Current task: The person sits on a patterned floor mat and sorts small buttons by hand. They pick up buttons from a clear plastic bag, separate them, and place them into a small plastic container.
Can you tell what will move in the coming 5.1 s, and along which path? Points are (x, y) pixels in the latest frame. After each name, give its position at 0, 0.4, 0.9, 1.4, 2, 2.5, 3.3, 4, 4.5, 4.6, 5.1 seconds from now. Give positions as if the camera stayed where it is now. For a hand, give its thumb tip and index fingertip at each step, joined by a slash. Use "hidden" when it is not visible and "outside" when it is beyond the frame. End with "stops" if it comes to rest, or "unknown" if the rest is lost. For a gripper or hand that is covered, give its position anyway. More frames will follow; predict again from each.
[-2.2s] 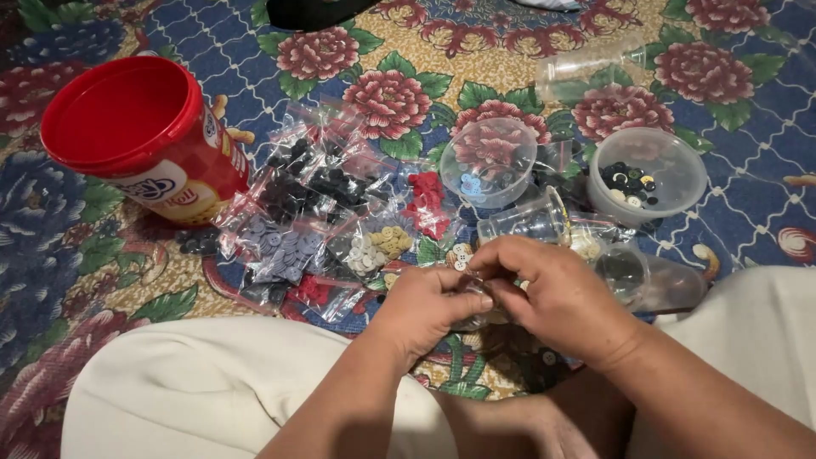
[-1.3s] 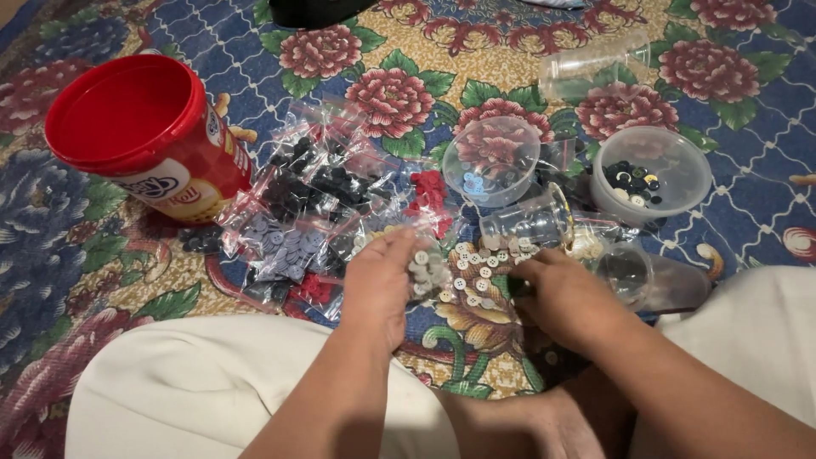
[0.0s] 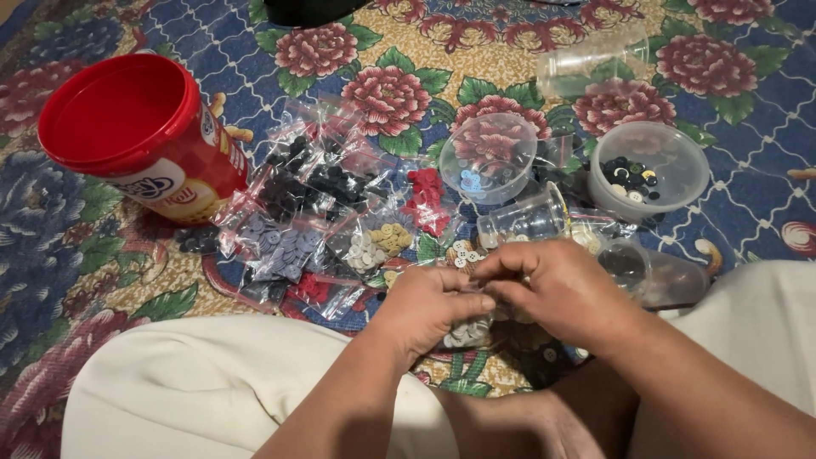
small clear bag of grey buttons: (468, 326) (433, 277) (421, 261) (463, 327) (458, 304) (450, 295) (470, 329) (465, 326) (467, 299) (470, 294) (469, 300)
left hand: (498, 306)/(482, 296) (440, 249)/(448, 257) (425, 234)/(409, 227) (501, 308)/(484, 300) (476, 276)/(473, 269) (464, 273)/(451, 265) (496, 301)/(484, 299) (501, 295)/(486, 290) (478, 271)/(480, 267) (471, 269)/(467, 262) (472, 273)/(469, 277)
right hand: (491, 286)/(474, 280) (509, 293)/(515, 285) (531, 309)/(520, 310) (489, 274)/(468, 263) (511, 267)/(507, 272) (544, 290)/(532, 289) (484, 272)/(467, 260) (479, 272)/(461, 262) (488, 276)/(482, 274) (490, 264)/(485, 268) (483, 276)/(481, 281)

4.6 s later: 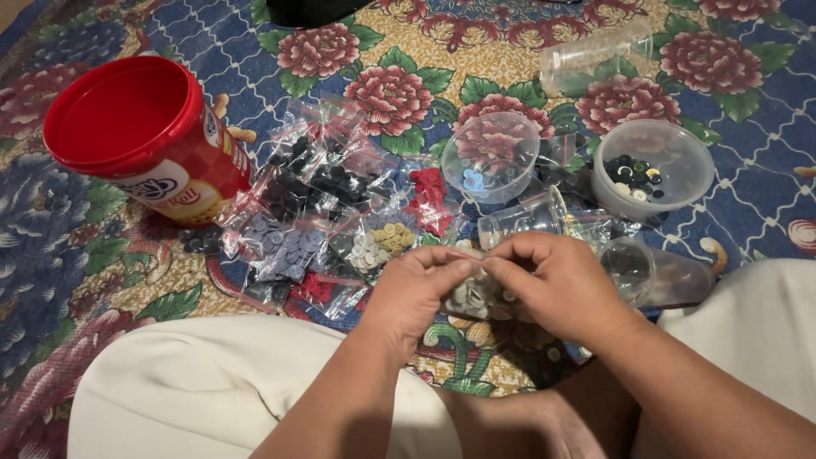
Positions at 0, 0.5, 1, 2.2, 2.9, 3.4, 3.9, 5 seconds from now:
small clear bag of grey buttons: (472, 291) (470, 297) (474, 296) (393, 238) stops
small clear zip bag for white buttons: hidden hidden hidden (477, 283) (472, 318) (462, 326) (468, 308) (480, 289)
left hand: (473, 266)/(469, 259) (473, 270)/(470, 274) (484, 279)/(477, 271) (477, 246)/(477, 261) (488, 282)/(473, 281) (470, 308)/(465, 305) (470, 286)/(474, 286) (476, 292)/(472, 307)
right hand: (492, 261)/(486, 265) (484, 272)/(483, 278) (491, 264)/(486, 274) (490, 280)/(493, 274) (479, 285)/(468, 277) (468, 287)/(461, 284) (486, 273)/(482, 284) (496, 275)/(496, 286)

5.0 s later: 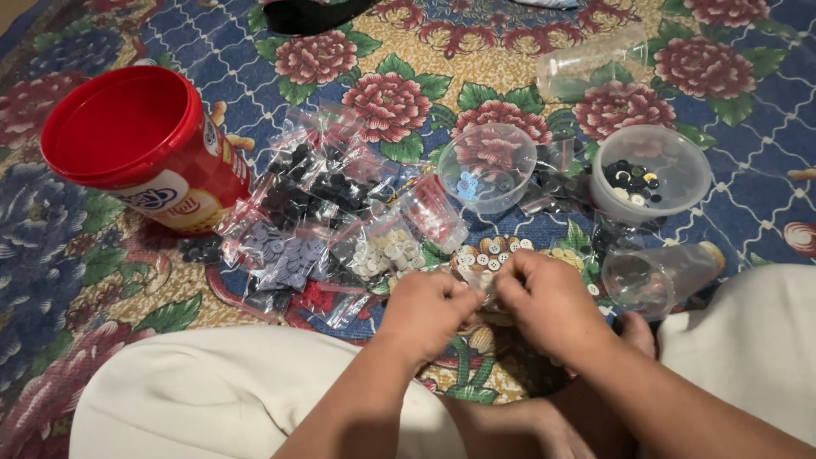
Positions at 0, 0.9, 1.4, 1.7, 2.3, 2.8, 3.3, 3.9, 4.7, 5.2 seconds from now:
small clear zip bag for white buttons: (482, 293) (479, 290) (483, 299) (464, 285) (461, 285) (470, 296) (471, 297) (469, 294) (467, 290) (477, 282)
left hand: (478, 296)/(474, 311) (471, 299)/(454, 311) (489, 302)/(482, 254) (481, 296)/(466, 260) (473, 297)/(458, 267) (477, 309)/(473, 299) (481, 309)/(470, 291) (481, 301)/(474, 278) (463, 299)/(468, 262) (470, 297)/(468, 296)
right hand: (498, 279)/(498, 289) (492, 291)/(491, 281) (496, 285)/(476, 293) (506, 272)/(488, 267) (504, 289)/(498, 289) (486, 297)/(481, 304) (478, 293)/(478, 291) (481, 288)/(480, 289) (474, 284)/(464, 271) (495, 272)/(478, 260)

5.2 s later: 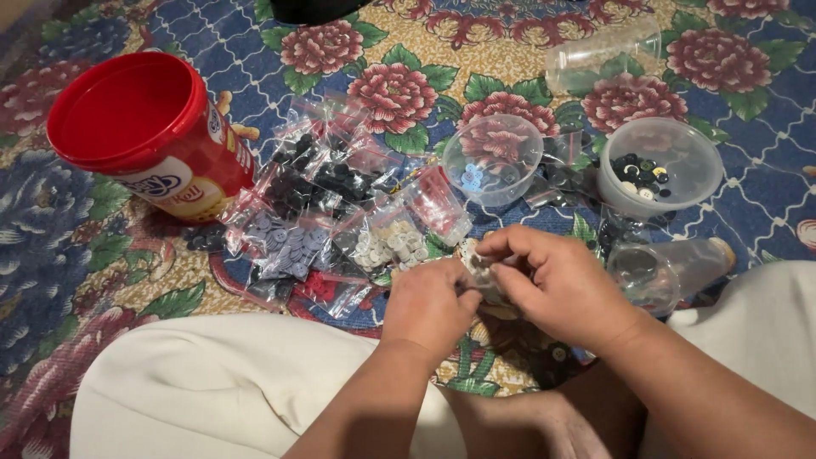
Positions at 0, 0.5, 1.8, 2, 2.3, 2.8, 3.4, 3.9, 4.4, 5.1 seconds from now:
small clear zip bag for white buttons: (479, 278) (483, 284) (478, 306) (475, 313) (454, 264) (457, 261) (467, 274) (475, 278) (450, 257) (462, 271)
left hand: (472, 293)/(470, 292) (465, 295)/(467, 297) (502, 261)/(509, 283) (502, 275)/(507, 300) (480, 254)/(460, 248) (482, 273)/(452, 242) (485, 285)/(463, 259) (492, 293)/(477, 266) (466, 260)/(449, 235) (483, 279)/(461, 256)
right hand: (497, 267)/(480, 255) (502, 262)/(490, 247) (506, 258)/(477, 230) (503, 267)/(474, 238) (518, 254)/(511, 232) (518, 294)/(517, 300) (496, 261)/(503, 258) (489, 269)/(490, 280) (576, 287)/(575, 280) (547, 276)/(533, 263)

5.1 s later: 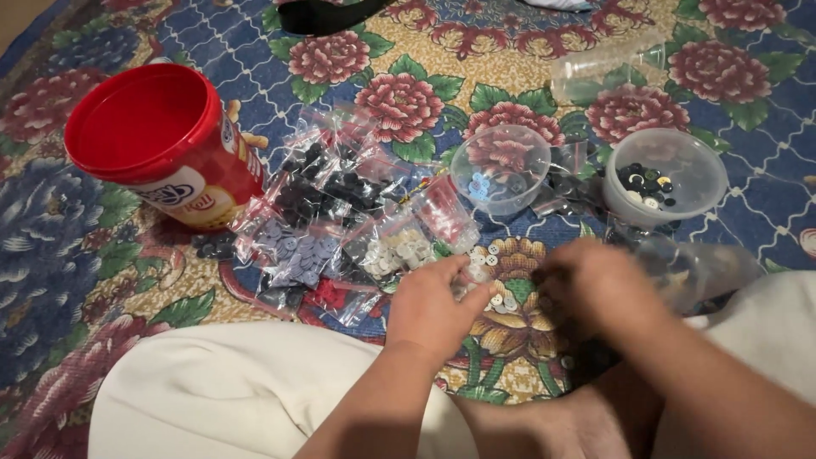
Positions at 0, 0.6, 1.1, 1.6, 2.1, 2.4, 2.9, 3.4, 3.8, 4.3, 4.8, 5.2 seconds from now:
small clear zip bag for white buttons: (469, 278) (480, 290) (489, 294) (447, 274) (474, 300) (471, 284) (497, 295) (495, 297) (491, 296) stops
left hand: (491, 286)/(467, 263) (497, 302)/(478, 272) (503, 304)/(489, 278) (437, 243)/(444, 250) (506, 285)/(472, 268) (502, 298)/(477, 260) (505, 307)/(489, 259) (495, 311)/(499, 280) (494, 307)/(482, 254) (489, 310)/(502, 278) (495, 310)/(492, 285) (503, 309)/(498, 295)
right hand: (552, 284)/(538, 270) (533, 303)/(532, 294) (500, 283)/(480, 271) (482, 297)/(489, 248) (496, 313)/(496, 312) (529, 281)/(523, 276) (514, 280)/(497, 269) (520, 290)/(488, 278) (514, 277)/(485, 275) (514, 282)/(477, 280) (488, 280)/(478, 278) (509, 282)/(494, 283)

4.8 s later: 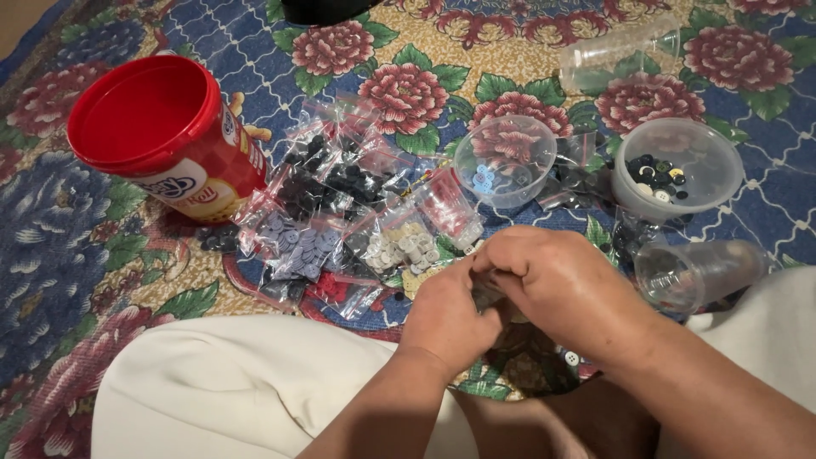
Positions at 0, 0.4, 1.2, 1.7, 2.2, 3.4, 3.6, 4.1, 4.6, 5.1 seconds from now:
small clear zip bag for white buttons: (487, 293) (489, 294) (462, 262) (470, 272) (487, 287) (479, 269) (453, 257) (458, 267) (493, 287) (495, 290)
left hand: (496, 305)/(494, 280) (505, 304)/(500, 290) (476, 271)/(460, 232) (485, 286)/(464, 240) (497, 302)/(494, 257) (487, 284)/(474, 245) (475, 269)/(452, 228) (484, 275)/(460, 236) (498, 306)/(492, 253) (502, 307)/(491, 252)
right hand: (489, 275)/(479, 272) (511, 276)/(495, 277) (526, 300)/(521, 272) (528, 325)/(521, 332) (511, 271)/(488, 265) (514, 251)/(494, 244) (519, 277)/(518, 240) (489, 298)/(467, 256) (516, 299)/(511, 299) (499, 273)/(493, 272)

